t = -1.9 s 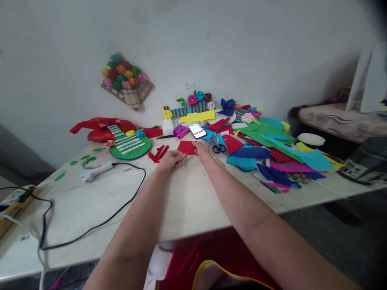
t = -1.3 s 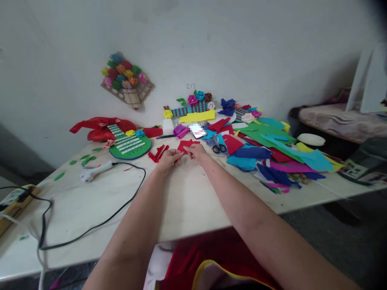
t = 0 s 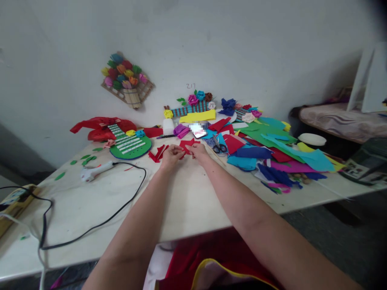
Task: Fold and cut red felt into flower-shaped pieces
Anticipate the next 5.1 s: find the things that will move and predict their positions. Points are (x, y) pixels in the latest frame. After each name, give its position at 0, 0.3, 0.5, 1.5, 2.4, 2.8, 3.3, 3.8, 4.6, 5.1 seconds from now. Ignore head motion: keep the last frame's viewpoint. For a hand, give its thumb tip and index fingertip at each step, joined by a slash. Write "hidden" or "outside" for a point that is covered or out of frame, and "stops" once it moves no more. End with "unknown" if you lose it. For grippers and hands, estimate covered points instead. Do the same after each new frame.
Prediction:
left hand: (187, 152)/(181, 150) (188, 153)/(185, 152) (187, 154)/(185, 152) (167, 156)/(167, 158) (177, 149)/(178, 139) (144, 143)/(141, 138) (127, 139)/(120, 131) (177, 146)/(176, 150) (174, 143)/(178, 150) (178, 149)/(174, 145)
right hand: (186, 146)/(191, 151) (186, 146)/(191, 150) (186, 145)/(191, 150) (194, 144)/(193, 146) (199, 141)/(197, 144) (200, 141)/(198, 143) (201, 141)/(199, 142) (195, 148)/(194, 146) (196, 147)/(193, 148) (188, 147)/(188, 149)

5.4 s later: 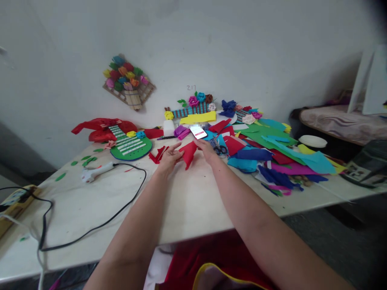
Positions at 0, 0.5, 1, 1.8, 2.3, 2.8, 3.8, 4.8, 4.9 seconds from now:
small red felt square: (188, 153) (191, 156) (192, 160) (187, 159) (186, 159) (187, 160) stops
left hand: (184, 152)/(181, 143) (180, 152)/(177, 143) (187, 153)/(182, 155) (185, 152)/(183, 154) (182, 150)/(183, 152) (182, 152)/(183, 153) (184, 155)/(185, 155) (180, 156)/(182, 151) (180, 156)/(182, 151)
right hand: (194, 140)/(192, 142) (191, 145)/(193, 145) (190, 149)/(192, 148) (190, 150)/(192, 152) (192, 149)/(192, 150) (193, 144)/(192, 149) (190, 152)/(190, 151) (192, 152)/(189, 148) (192, 152)/(189, 148)

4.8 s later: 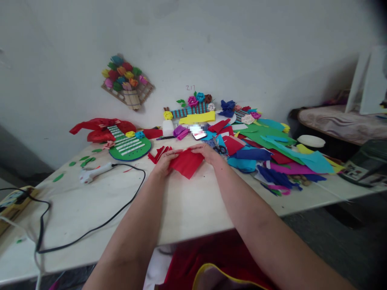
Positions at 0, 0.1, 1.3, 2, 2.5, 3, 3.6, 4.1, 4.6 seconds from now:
small red felt square: (187, 163) (187, 163) (186, 163) (187, 162) (188, 162) (187, 162) (187, 162) (189, 163) (189, 152)
left hand: (179, 156)/(181, 151) (179, 156)/(181, 151) (176, 152)/(180, 152) (183, 154)/(184, 151) (184, 156)/(184, 155) (183, 155)/(183, 156) (184, 154)/(182, 157) (184, 155)/(183, 158) (148, 145)/(156, 147)
right hand: (191, 152)/(188, 148) (192, 152)/(188, 148) (195, 151)/(189, 150) (188, 149)/(190, 152) (190, 145)/(194, 152) (191, 152)/(187, 145) (192, 150)/(187, 147) (192, 150)/(189, 149) (197, 145)/(198, 147)

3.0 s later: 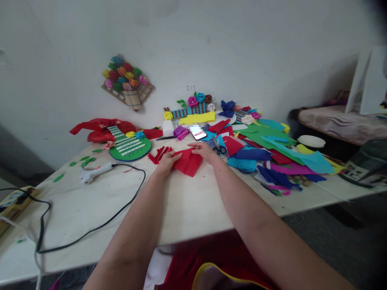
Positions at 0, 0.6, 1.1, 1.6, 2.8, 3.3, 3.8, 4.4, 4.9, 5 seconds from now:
small red felt square: (187, 162) (187, 163) (189, 163) (189, 152) (191, 153) (192, 153) (186, 160) stops
large notched red felt sheet: (219, 126) (219, 126) (219, 126) (219, 126) (219, 126) (219, 126) (219, 126) (219, 125) (193, 137) (192, 140)
left hand: (183, 155)/(183, 156) (184, 154)/(182, 158) (184, 155)/(183, 159) (148, 145)/(157, 148) (196, 163)/(189, 155) (192, 162)/(191, 156) (193, 161)/(191, 153) (191, 156)/(192, 149) (176, 143)/(181, 145) (181, 147)/(180, 148)
right hand: (192, 152)/(187, 145) (193, 150)/(188, 147) (192, 150)/(189, 149) (197, 145)/(198, 147) (194, 149)/(195, 151) (196, 149)/(196, 151) (203, 142)/(204, 139) (213, 132)/(218, 126) (185, 158)/(178, 155) (183, 163)/(177, 161)

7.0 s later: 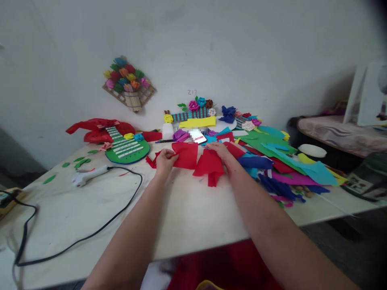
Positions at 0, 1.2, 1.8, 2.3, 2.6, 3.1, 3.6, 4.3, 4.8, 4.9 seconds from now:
large notched red felt sheet: (209, 165) (207, 175) (204, 171) stops
right hand: (206, 145)/(207, 147) (199, 144)/(195, 153) (194, 149)/(196, 151) (194, 150)/(198, 151) (194, 151)/(200, 153) (194, 152)/(200, 153) (194, 154)/(197, 154) (193, 154)/(196, 153) (194, 154)/(194, 150) (195, 155)/(194, 151)

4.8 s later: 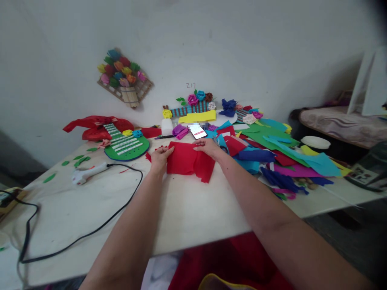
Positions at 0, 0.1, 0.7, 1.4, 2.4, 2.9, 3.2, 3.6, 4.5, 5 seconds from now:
small red felt square: (182, 158) (183, 159) (182, 162) (184, 161) (186, 158) (188, 161) (193, 161) (193, 160) (187, 160) (184, 161)
left hand: (175, 148)/(170, 151) (176, 149)/(170, 153) (177, 150)/(171, 152) (180, 159)/(174, 160) unknown
right hand: (194, 150)/(194, 145) (195, 150)/(194, 146) (189, 151)/(195, 152) (191, 149)/(196, 153) (193, 148)/(195, 150) (193, 150)/(195, 152) (197, 150)/(199, 151) (198, 149)/(200, 151) (192, 150)/(195, 152) (190, 151)/(196, 153)

